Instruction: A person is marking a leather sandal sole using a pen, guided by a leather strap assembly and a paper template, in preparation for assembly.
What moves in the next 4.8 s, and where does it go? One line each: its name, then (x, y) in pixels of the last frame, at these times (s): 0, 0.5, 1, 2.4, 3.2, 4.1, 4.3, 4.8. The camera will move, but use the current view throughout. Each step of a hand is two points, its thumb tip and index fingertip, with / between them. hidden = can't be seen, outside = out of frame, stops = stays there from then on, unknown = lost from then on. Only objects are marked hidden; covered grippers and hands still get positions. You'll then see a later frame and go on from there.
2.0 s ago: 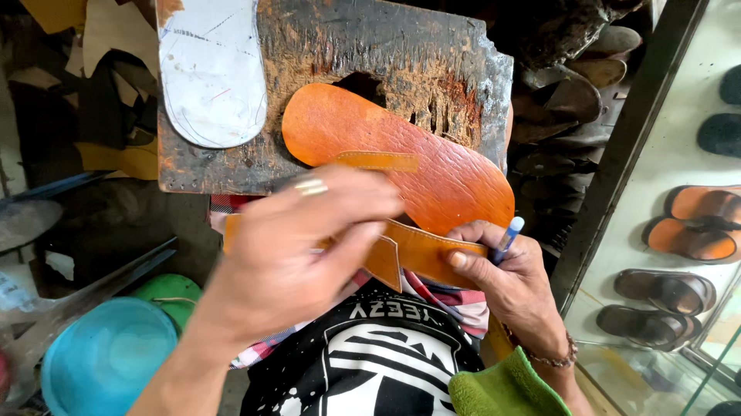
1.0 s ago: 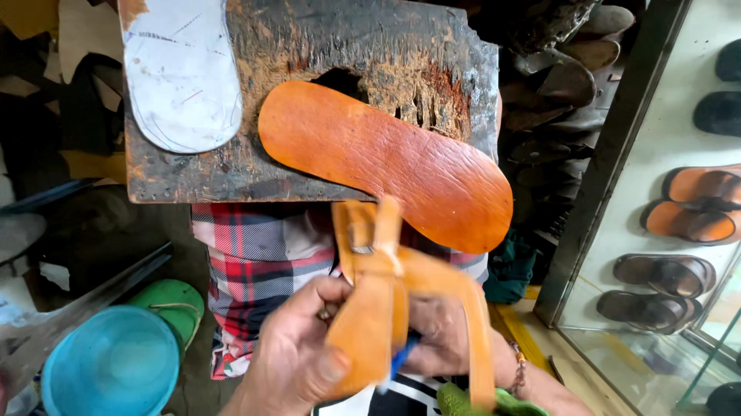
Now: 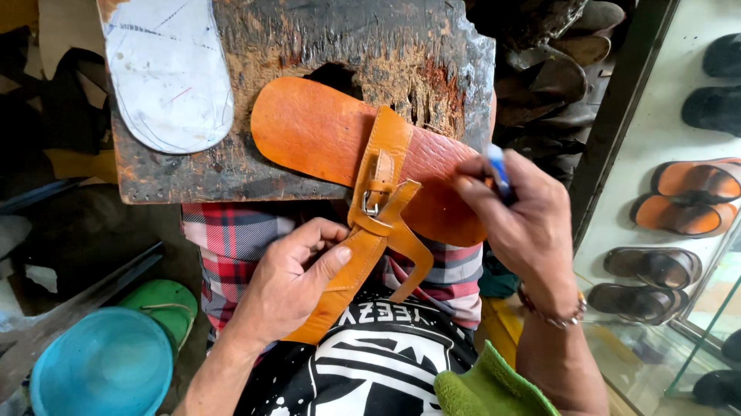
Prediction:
buckled leather strap assembly: (373, 225) (371, 216) (391, 201) (387, 177) (388, 232) (331, 278) stops
blue pen: (499, 176) (431, 125) (466, 129) (542, 143) (541, 144) (492, 148) (452, 139) (444, 133)
left hand: (348, 253)/(351, 243) (338, 247)/(341, 230) (403, 173)/(371, 139) (392, 156)/(373, 129) (421, 196)/(418, 178) (407, 210)/(410, 183) stops
right hand: (467, 180)/(461, 172) (407, 149)/(423, 143) (424, 144)/(434, 121) (546, 123)/(499, 126) (556, 125)/(505, 128) (435, 134)/(439, 128) (393, 124)/(399, 119) (389, 118)/(393, 110)

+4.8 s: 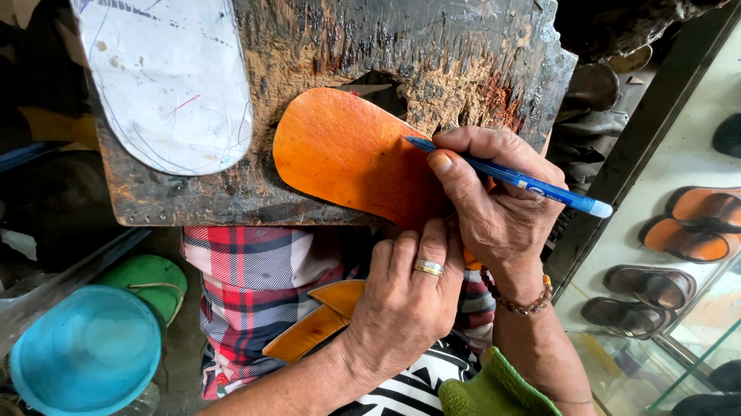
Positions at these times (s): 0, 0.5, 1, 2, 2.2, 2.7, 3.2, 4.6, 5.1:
orange leather sole: (388, 169) (388, 169) (400, 172) (408, 208) (412, 208) (413, 213) (409, 213) (401, 207) (401, 207)
buckled leather strap assembly: (342, 303) (334, 304) (415, 282) stops
blue pen: (509, 177) (540, 168) (597, 153) (604, 156) (607, 154) (622, 152) (615, 153) (533, 186) (528, 186)
left hand: (446, 265)/(451, 230) (475, 287)/(458, 237) (352, 160)/(328, 101) (347, 211)/(348, 172) (354, 215)/(354, 167) (359, 231)/(361, 176) (359, 229)/(357, 176) (346, 219)/(354, 162) (342, 224)/(346, 172)
right hand: (440, 149)/(445, 139) (480, 144)/(482, 134) (579, 133)/(558, 130) (570, 142)/(548, 141) (580, 138)/(557, 140) (636, 138)/(575, 133) (610, 139)/(567, 138) (478, 177)/(478, 174) (472, 175)/(474, 173)

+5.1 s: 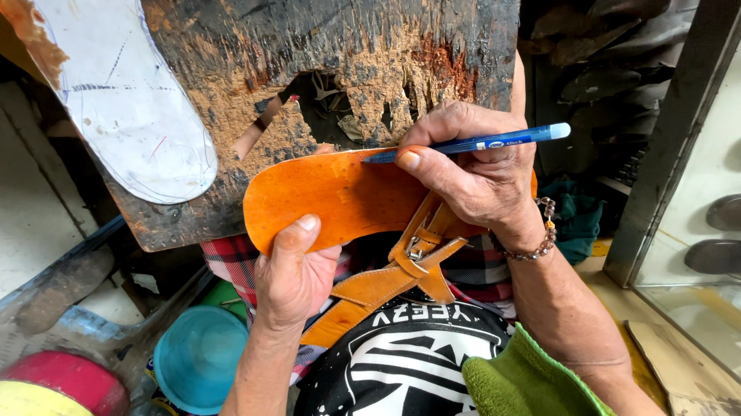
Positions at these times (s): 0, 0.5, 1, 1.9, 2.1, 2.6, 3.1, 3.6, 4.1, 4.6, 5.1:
orange leather sole: (380, 193) (382, 195) (377, 191) (367, 194) (352, 199) (347, 200) (348, 200) (349, 199) (356, 201) stops
blue pen: (465, 146) (461, 149) (537, 77) (525, 80) (492, 122) (463, 144) (458, 144) (454, 149) (496, 116) (533, 140) (510, 127)
left hand: (308, 222)/(303, 174) (312, 221)/(313, 168) (306, 215)/(302, 169) (287, 221)/(313, 161) (277, 222)/(307, 169) (277, 222)/(306, 171) (275, 221)/(304, 169) (278, 220)/(306, 171) (287, 214)/(295, 167) (287, 213)/(292, 165) (276, 223)/(303, 168)
right hand: (402, 150)/(409, 147) (395, 154)/(399, 152) (540, 61)/(512, 64) (532, 63)/(499, 66) (465, 109)/(455, 115) (425, 145)/(426, 139) (420, 141)/(423, 138) (411, 143)/(409, 146) (477, 105)/(461, 107) (472, 146)/(478, 135) (450, 154)/(457, 133)

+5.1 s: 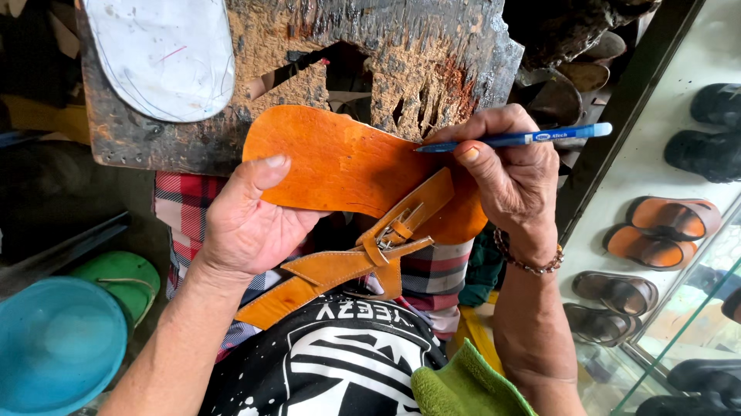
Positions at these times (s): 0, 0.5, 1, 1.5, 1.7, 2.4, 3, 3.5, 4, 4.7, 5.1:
blue pen: (513, 140) (509, 128) (501, 112) (479, 96) (466, 90) (491, 100) (493, 102) (466, 87) (473, 94) (520, 102) (596, 231)
left hand: (280, 167)/(316, 126) (279, 166)/(314, 128) (276, 167)/(312, 128) (276, 168)/(314, 128) (277, 168)/(316, 126) (277, 171)/(313, 132) (278, 170)/(313, 132) (276, 171)/(312, 131) (276, 170)/(314, 133) (278, 172)/(315, 129) (268, 169)/(298, 126)
right hand: (462, 147)/(466, 136) (457, 141)/(453, 134) (450, 130)/(442, 128) (425, 117)/(419, 132) (411, 109)/(404, 131) (442, 120)/(439, 121) (443, 121)/(442, 126) (414, 110)/(406, 130) (423, 114)/(410, 125) (480, 115)/(476, 118) (535, 244)/(526, 247)

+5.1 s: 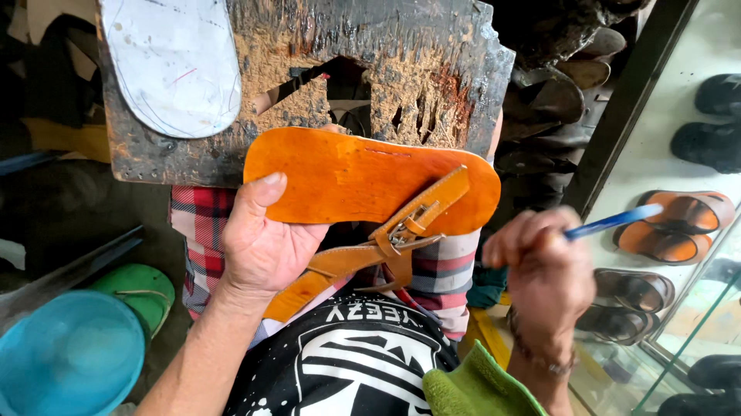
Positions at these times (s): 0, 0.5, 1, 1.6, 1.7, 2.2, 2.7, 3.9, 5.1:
orange leather sole: (370, 180) (365, 159) (350, 181) (383, 189) (386, 195) (385, 197) (393, 193) (389, 190) (391, 183)
buckled leather strap assembly: (387, 245) (401, 246) (459, 229) (492, 199) (495, 196) (487, 180) (503, 156) (508, 183) (411, 236)
blue pen: (596, 226) (447, 255) (561, 224) (605, 210) (606, 208) (617, 169) (581, 201) (605, 217) (547, 204)
left hand: (276, 180)/(304, 139) (245, 192)/(276, 126) (274, 242)/(290, 208) (342, 293)/(355, 263) (349, 302)/(361, 265) (330, 251)/(348, 223) (340, 242)/(356, 224) (337, 241)/(350, 228) (325, 199)/(327, 238)
right hand: (537, 242)/(529, 245) (403, 270)/(437, 279) (491, 240)/(523, 252) (547, 219)/(558, 227) (548, 214)/(559, 222) (543, 197)/(570, 198) (507, 200)/(538, 215) (525, 231)/(565, 241) (468, 253)/(518, 233)

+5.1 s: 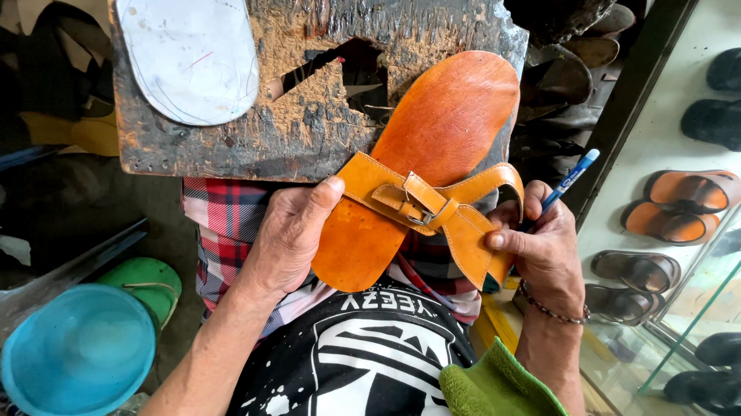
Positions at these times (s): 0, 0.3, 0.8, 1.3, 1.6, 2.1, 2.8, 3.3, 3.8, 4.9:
buckled leather strap assembly: (442, 215) (442, 212) (444, 208) (444, 205) (440, 209) (441, 210) (438, 209) (437, 206) (438, 206) (530, 160)
blue pen: (565, 185) (569, 181) (571, 175) (568, 171) (564, 172) (561, 175) (557, 175) (575, 180) (542, 213) (651, 188)
left hand: (345, 183)/(347, 222) (342, 181)/(336, 227) (335, 185)/(342, 223) (337, 175)/(334, 227) (345, 175)/(349, 219) (349, 189)/(335, 234) (353, 182)/(336, 232) (353, 181)/(338, 229) (353, 184)/(339, 230) (370, 206)/(350, 237)
right hand: (485, 236)/(534, 215) (486, 233)/(537, 212) (486, 230)/(538, 209) (486, 223)/(537, 203) (484, 228)/(535, 205) (483, 226)/(532, 204) (481, 221)/(529, 203) (493, 204)/(539, 200) (470, 219)/(518, 229) (559, 204)/(598, 212)

